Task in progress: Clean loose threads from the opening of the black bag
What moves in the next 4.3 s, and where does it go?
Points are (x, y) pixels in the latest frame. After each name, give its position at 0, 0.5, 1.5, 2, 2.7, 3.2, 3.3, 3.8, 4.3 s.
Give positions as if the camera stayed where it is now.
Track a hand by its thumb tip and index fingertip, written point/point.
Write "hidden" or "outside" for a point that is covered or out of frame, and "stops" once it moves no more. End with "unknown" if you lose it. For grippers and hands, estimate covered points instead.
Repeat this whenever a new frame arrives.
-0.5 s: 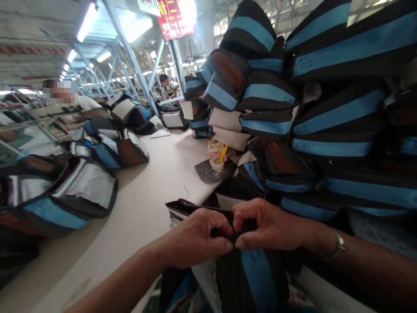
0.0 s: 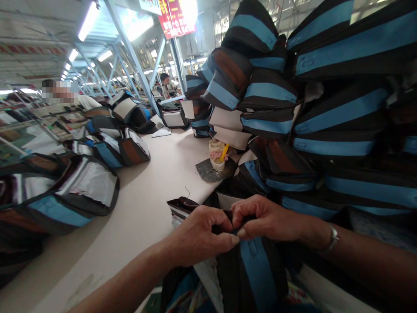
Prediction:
black bag with blue and brown side stripes: (241, 263) (243, 265) (245, 265) (252, 288) outside outside outside outside outside
left hand: (233, 242)/(228, 244) (232, 242)/(228, 243) (229, 242)/(236, 250) (250, 260)/(239, 273) (171, 308)/(175, 309) outside outside (199, 302)/outside (205, 294)/outside
right hand: (241, 239)/(238, 235) (241, 237)/(237, 234) (248, 235)/(245, 240) (267, 260)/(259, 262) outside/(214, 261) outside/(209, 284) outside/(210, 283) (216, 290)/(210, 287) (230, 308)/(214, 303)

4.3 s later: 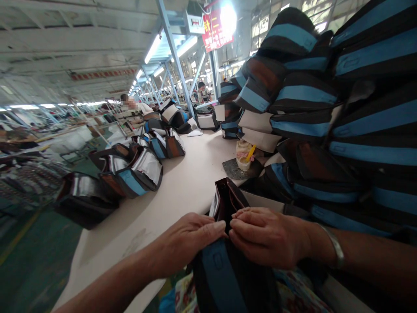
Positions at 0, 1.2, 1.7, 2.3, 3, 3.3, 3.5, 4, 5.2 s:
black bag with blue and brown side stripes: (231, 270) (239, 270) (238, 265) (214, 242) (214, 232) (229, 256) (228, 259) (228, 257) (229, 261)
left hand: (227, 229)/(217, 254) (229, 247)/(217, 254) (221, 234)/(222, 247) (197, 202)/(191, 215) (198, 181)/(189, 195) (240, 242)/(231, 228) (240, 237)/(232, 232) (233, 232)/(231, 232) (242, 231)/(222, 242)
right hand: (243, 248)/(232, 242) (236, 248)/(252, 244) (228, 245)/(253, 237) (252, 213)/(258, 205) (263, 226)/(248, 211) (251, 254)/(234, 225) (256, 256)/(235, 216) (242, 241)/(236, 222) (251, 232)/(242, 233)

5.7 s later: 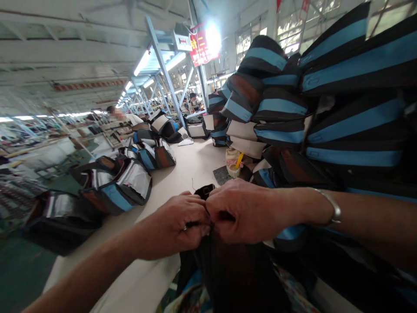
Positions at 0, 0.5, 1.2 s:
black bag with blue and brown side stripes: (235, 268) (209, 279) (213, 274)
left hand: (205, 230)/(210, 240) (197, 254)/(194, 249) (209, 249)/(203, 252)
right hand: (221, 229)/(226, 227) (210, 258)/(210, 235) (214, 246)/(213, 235)

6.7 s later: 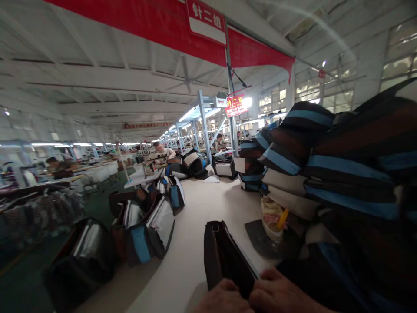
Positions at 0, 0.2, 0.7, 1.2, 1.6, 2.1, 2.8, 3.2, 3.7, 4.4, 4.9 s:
black bag with brown side stripe: (228, 265) outside outside outside outside outside outside outside outside outside outside
right hand: (254, 310)/(253, 310) outside outside outside outside outside outside outside outside outside outside

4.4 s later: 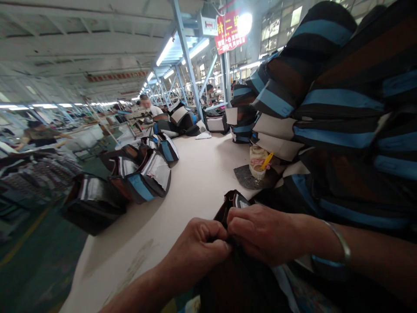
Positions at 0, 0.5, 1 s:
black bag with brown side stripe: (240, 274) (239, 280) (238, 284)
left hand: (228, 251)/(223, 257) (237, 256)/(220, 263) (231, 256)/(220, 266)
right hand: (242, 242)/(237, 243) (228, 238)/(233, 242) (233, 271)/(232, 243)

